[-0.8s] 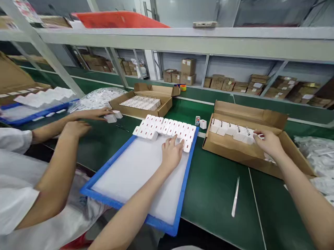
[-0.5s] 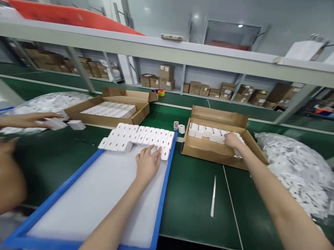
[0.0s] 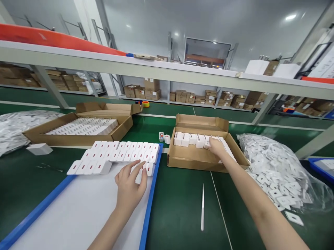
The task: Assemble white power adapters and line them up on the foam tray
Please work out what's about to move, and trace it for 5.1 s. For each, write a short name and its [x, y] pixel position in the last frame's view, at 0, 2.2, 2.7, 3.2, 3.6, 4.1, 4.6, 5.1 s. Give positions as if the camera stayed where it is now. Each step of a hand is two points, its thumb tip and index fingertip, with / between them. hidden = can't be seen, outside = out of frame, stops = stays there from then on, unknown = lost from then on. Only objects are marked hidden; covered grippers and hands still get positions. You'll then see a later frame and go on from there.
white power adapter body: [208, 142] hidden hidden [176, 195] [176, 195] [177, 196] [178, 196] [182, 197]
white slotted adapter cover: [294, 218] [294, 218] [268, 191] [190, 178] [180, 198] [179, 197] [180, 198] [185, 202]
right hand: [204, 141]/[206, 138] [261, 203]/[254, 189] [260, 184]/[261, 173] [185, 196]/[185, 172] [180, 212]/[178, 190] [180, 211]/[177, 188] [181, 210]/[178, 185] [186, 196]/[182, 187]

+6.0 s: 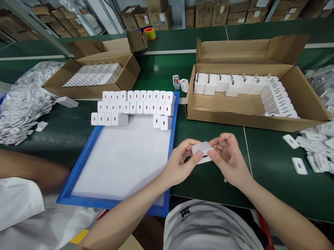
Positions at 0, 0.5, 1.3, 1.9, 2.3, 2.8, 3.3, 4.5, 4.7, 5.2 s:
white power adapter body: [202, 151] [205, 148] [207, 154] [138, 118] [149, 121] [146, 121] stops
white slotted adapter cover: [205, 157] [207, 151] [209, 165] [135, 122] [149, 122] [146, 121] stops
white power adapter body: [233, 87] [233, 87] [233, 87] [233, 87] [233, 87] [233, 87] [249, 89] [204, 145] [200, 149] [203, 152]
left hand: [206, 151]/[203, 150] [200, 148]/[201, 144] [204, 168]/[206, 146] [136, 120]/[136, 116] [148, 119]/[151, 122] [138, 125]/[134, 118] [195, 159]/[202, 156] [204, 170]/[194, 132] [195, 157]/[198, 134] [198, 155]/[205, 137]
right hand: [210, 151]/[218, 144] [209, 152]/[215, 145] [211, 167]/[223, 156] [225, 162]/[232, 140] [227, 151]/[225, 138] [223, 150]/[219, 141] [238, 92]/[244, 81] [208, 143]/[199, 148] [203, 149]/[196, 156] [195, 167]/[191, 150]

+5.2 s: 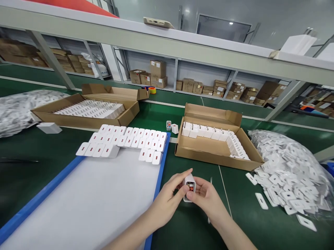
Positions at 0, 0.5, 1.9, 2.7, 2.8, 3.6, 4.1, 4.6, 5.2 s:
white power adapter body: [189, 188] [187, 186] [182, 183] [178, 180] [176, 179] [179, 179] [179, 179] [184, 178] [189, 178]
white slotted adapter cover: [261, 201] [261, 201] [261, 201] [261, 201] [257, 196] [190, 171] [182, 173] [187, 175] [190, 176]
left hand: [188, 185]/[192, 171] [185, 182]/[189, 172] [182, 173]/[183, 170] [187, 177]/[184, 174] [184, 173]/[184, 172] [176, 170]/[183, 172] [176, 172]/[184, 173] [184, 180]/[186, 172] [185, 184]/[188, 173]
right hand: [186, 196]/[182, 182] [185, 186]/[177, 182] [193, 185]/[186, 177] [257, 193]/[258, 191] [258, 193]/[258, 190] [193, 185]/[192, 174] [183, 192]/[183, 183] [186, 194]/[185, 184] [186, 197]/[189, 174]

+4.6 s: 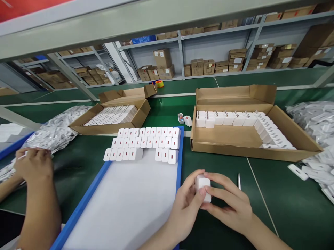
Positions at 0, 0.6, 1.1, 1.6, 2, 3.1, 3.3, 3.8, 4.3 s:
white power adapter body: [202, 187] [207, 189] [202, 182] [204, 188] [211, 199] [215, 205] [214, 205] [211, 198] [207, 189]
white slotted adapter cover: [205, 190] [210, 188] [206, 181] [201, 189] [205, 200] [213, 206] [213, 206] [210, 201] [209, 194]
metal tweezers: [239, 182] [239, 182] [242, 200] [237, 204] [233, 174] [251, 190] [248, 190] [223, 205] [223, 205]
left hand: [203, 184]/[205, 172] [205, 189]/[207, 173] [202, 175]/[205, 175] [215, 194]/[215, 178] [222, 213]/[224, 188] [227, 216]/[225, 196] [226, 216]/[225, 197] [222, 209]/[221, 186] [217, 197]/[209, 173]
right hand: [207, 201]/[205, 191] [209, 205]/[209, 180] [237, 188]/[231, 187] [243, 199]/[240, 201] [238, 183]/[237, 180] [248, 190]/[242, 192] [245, 187]/[238, 189] [225, 173]/[221, 170] [214, 188]/[206, 179]

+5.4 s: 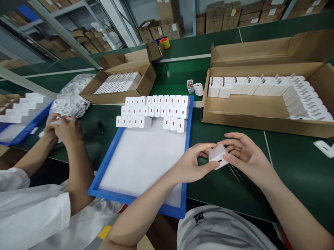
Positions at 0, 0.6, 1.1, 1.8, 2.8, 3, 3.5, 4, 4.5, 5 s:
white power adapter body: [218, 156] [161, 123] stops
white slotted adapter cover: [220, 161] [161, 124] stops
white power adapter body: [239, 87] [239, 87] [239, 87] [240, 87] [219, 157] [220, 160] [217, 165] [217, 170] [212, 171] [215, 162]
left hand: [221, 161]/[220, 146] [158, 122]/[159, 122] [158, 122]/[158, 118] [195, 142]/[197, 130] [212, 150]/[213, 135] [220, 158]/[218, 137] [221, 157]/[226, 144] [222, 158]/[228, 149] [226, 167]/[227, 154] [226, 157]/[221, 151]
right hand: [224, 153]/[226, 138] [231, 147]/[227, 139] [233, 144]/[225, 142] [228, 88]/[233, 81] [230, 152]/[228, 151] [232, 154]/[223, 153] [219, 163]/[218, 152] [223, 169]/[220, 157] [219, 175]/[221, 155] [309, 147]/[305, 133]

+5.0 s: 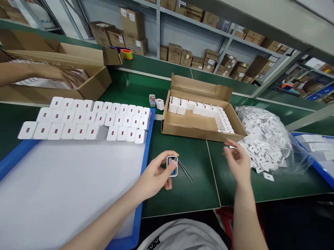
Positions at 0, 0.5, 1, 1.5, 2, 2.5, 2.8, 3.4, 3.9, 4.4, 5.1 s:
white power adapter body: [172, 166] [170, 167] [173, 165] [171, 162] [170, 161] [169, 163] [170, 162] [174, 161] [176, 160] [176, 163] [178, 155]
white slotted adapter cover: [230, 147] [233, 148] [197, 155] [184, 165] [186, 160] [174, 166] [175, 165] [175, 165] [177, 165] [178, 169] [177, 160]
left hand: [181, 160]/[178, 158] [170, 153]/[178, 157] [172, 153]/[178, 157] [170, 151]/[177, 156] [167, 151]/[175, 155] [170, 153]/[179, 158] [178, 162]/[180, 155] [178, 161]/[178, 156] [182, 167]/[179, 154] [183, 170]/[181, 157] [172, 153]/[174, 157]
right hand: [226, 148]/[225, 140] [232, 151]/[230, 151] [198, 159]/[191, 148] [181, 169]/[180, 156] [185, 170]/[182, 150] [172, 177]/[169, 157] [173, 176]/[170, 155] [178, 161]/[175, 154] [179, 160]/[178, 157] [177, 160]/[180, 159] [180, 158]/[177, 151]

